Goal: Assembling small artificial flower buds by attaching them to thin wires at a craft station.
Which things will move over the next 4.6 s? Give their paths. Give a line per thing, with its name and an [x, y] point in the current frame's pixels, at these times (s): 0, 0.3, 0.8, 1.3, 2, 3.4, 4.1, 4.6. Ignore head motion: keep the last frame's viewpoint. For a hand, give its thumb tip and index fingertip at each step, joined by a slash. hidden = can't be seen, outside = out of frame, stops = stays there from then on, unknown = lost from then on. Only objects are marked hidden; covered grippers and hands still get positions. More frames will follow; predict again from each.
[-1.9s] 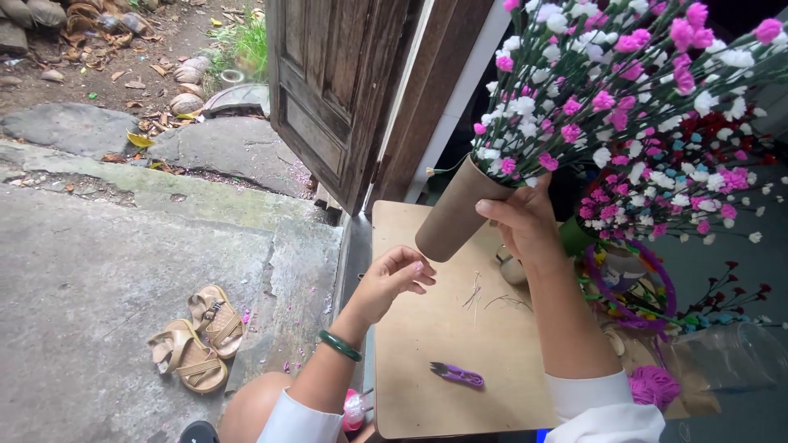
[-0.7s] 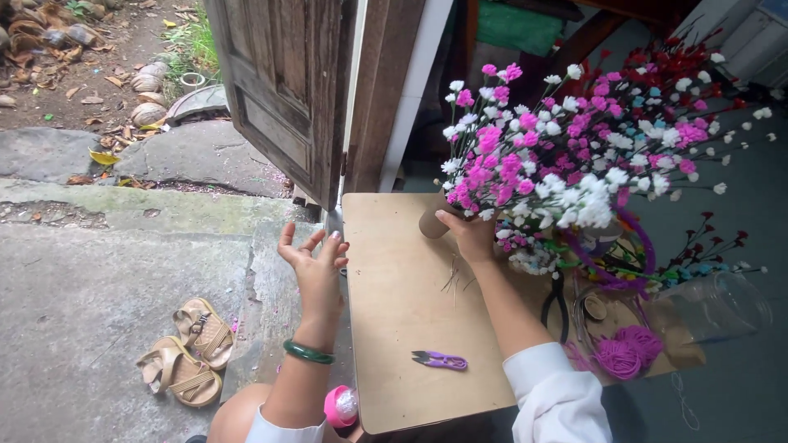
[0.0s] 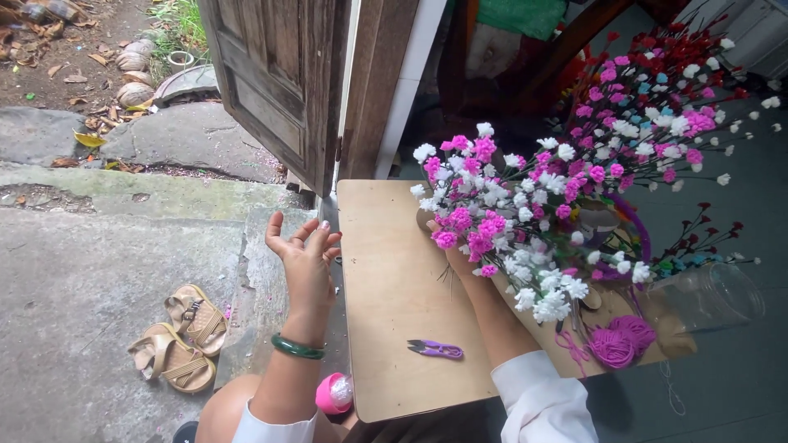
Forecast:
left hand: [326, 225]/[277, 215] [326, 226]/[282, 216] [337, 225]/[295, 212] [388, 240]/[381, 229] [362, 218]/[361, 213] [330, 221]/[357, 202] [303, 267]/[339, 191] [372, 221]/[342, 205]
right hand: [435, 208]/[453, 197] [423, 215]/[456, 197] [423, 202]/[480, 185] [450, 230]/[492, 210] [389, 255]/[404, 238] [334, 247]/[333, 195] [344, 302]/[338, 237] [475, 358]/[410, 282]

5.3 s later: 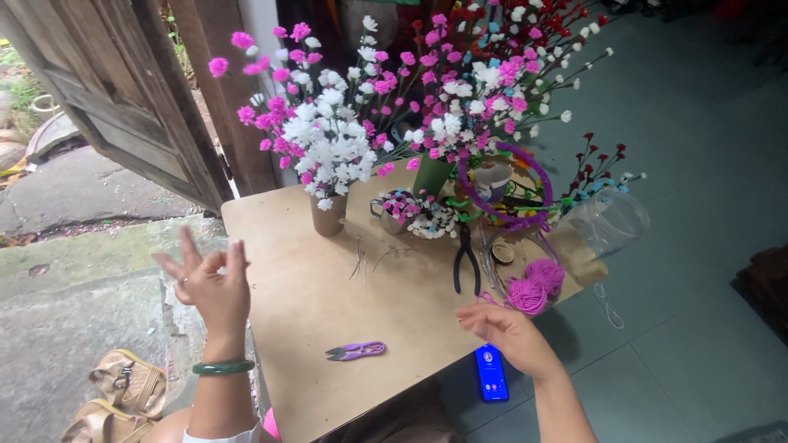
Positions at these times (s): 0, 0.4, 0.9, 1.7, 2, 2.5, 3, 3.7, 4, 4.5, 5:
pink yarn strand: [489, 299] [489, 299] [489, 299] [489, 299] [489, 299] [489, 299] [497, 307] [477, 322] [426, 289] [423, 329] [382, 311]
left hand: [243, 247]/[236, 260] [218, 251]/[137, 241] [205, 249]/[92, 252] [220, 257]/[184, 235] [232, 256]/[191, 229] [259, 246]/[230, 224] [220, 246]/[180, 231] [383, 291]/[374, 264] [421, 314]/[416, 303] [358, 367]/[365, 383] [272, 329]/[289, 349]
right hand: [471, 325]/[460, 323] [443, 339]/[424, 345] [459, 307]/[435, 308] [463, 303]/[436, 299] [465, 303]/[445, 321] [465, 395]/[461, 392] [499, 347]/[508, 355] [452, 343]/[436, 317] [433, 324]/[406, 296] [487, 299]/[484, 273] [528, 317]/[522, 280]

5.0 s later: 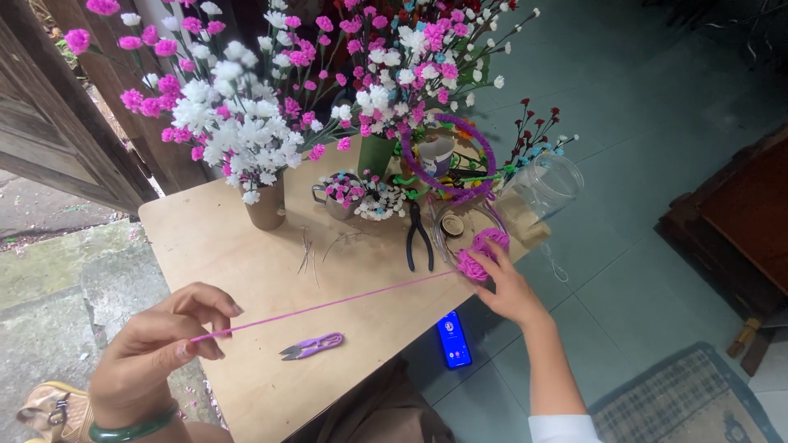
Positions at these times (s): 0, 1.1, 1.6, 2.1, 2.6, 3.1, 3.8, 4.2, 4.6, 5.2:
pink yarn strand: [323, 305] [275, 373] [267, 365] [242, 348] [233, 348] [210, 335] [275, 272] [270, 309] [265, 330] [282, 313]
small brown tape roll: [452, 224] [452, 224] [451, 223] [404, 219] [272, 261] [263, 268] [251, 280] stops
left hand: [191, 346]/[216, 363] [107, 359]/[139, 358] [172, 326]/[205, 324] [164, 283]/[187, 276] [211, 283]/[221, 290] [199, 301]/[221, 301] [258, 296]/[271, 293] [271, 310]/[280, 304] [272, 315]/[280, 309] [287, 314]/[285, 302]
right hand: [478, 286]/[469, 251] [482, 265]/[473, 228] [449, 228]/[454, 237] [415, 237]/[414, 232] [279, 276]/[283, 275] [221, 300]/[204, 265] [275, 239]/[271, 241] [261, 267]/[254, 260] [269, 293]/[250, 303] [278, 268]/[281, 274]

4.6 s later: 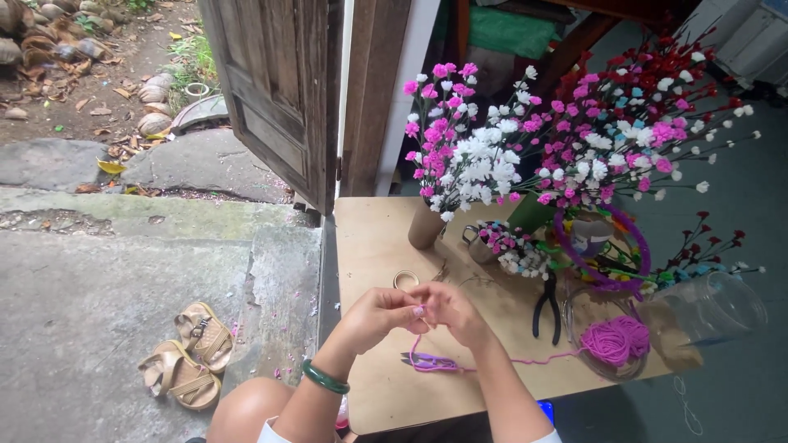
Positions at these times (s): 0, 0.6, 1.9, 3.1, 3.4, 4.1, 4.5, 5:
pink yarn strand: [420, 324] [432, 317] [439, 317] [437, 310] [435, 311] [436, 306] [434, 304] [442, 301]
left hand: [427, 315]/[432, 313] [435, 319]/[435, 310] [435, 321]/[445, 313] [433, 312]/[436, 306] [429, 315]/[434, 308] [431, 305]/[438, 296] [427, 311]/[434, 298] [440, 307]/[441, 293]
right hand: [431, 295]/[407, 299] [438, 280]/[439, 285] [447, 302]/[439, 298] [436, 294]/[431, 297] [430, 300]/[429, 306] [433, 297]/[431, 287] [429, 295]/[427, 284] [447, 284]/[437, 281]

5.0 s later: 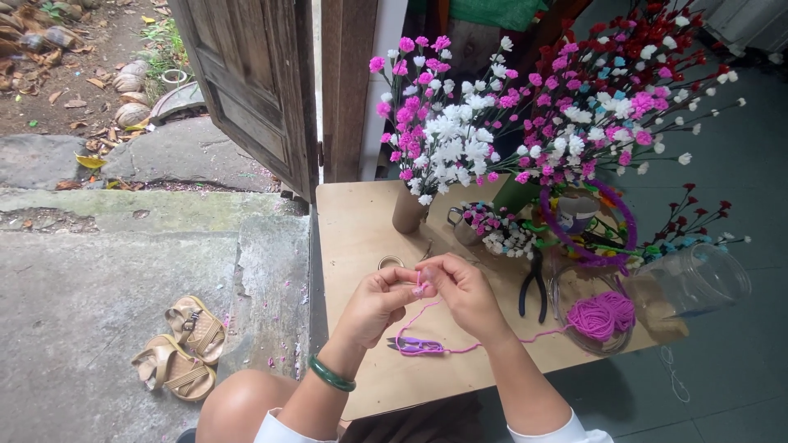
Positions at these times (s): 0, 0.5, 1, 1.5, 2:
pink yarn strand: [421, 287] [432, 279] [435, 292] [448, 295] [433, 287]
left hand: [420, 293]/[421, 279] [430, 273]/[434, 260] [430, 285]/[442, 270] [450, 314]/[457, 291] [427, 284]/[439, 271]
right hand: [423, 270]/[414, 267] [440, 318]/[443, 295] [444, 315]/[439, 313] [457, 275]/[452, 273] [437, 311]/[432, 311]

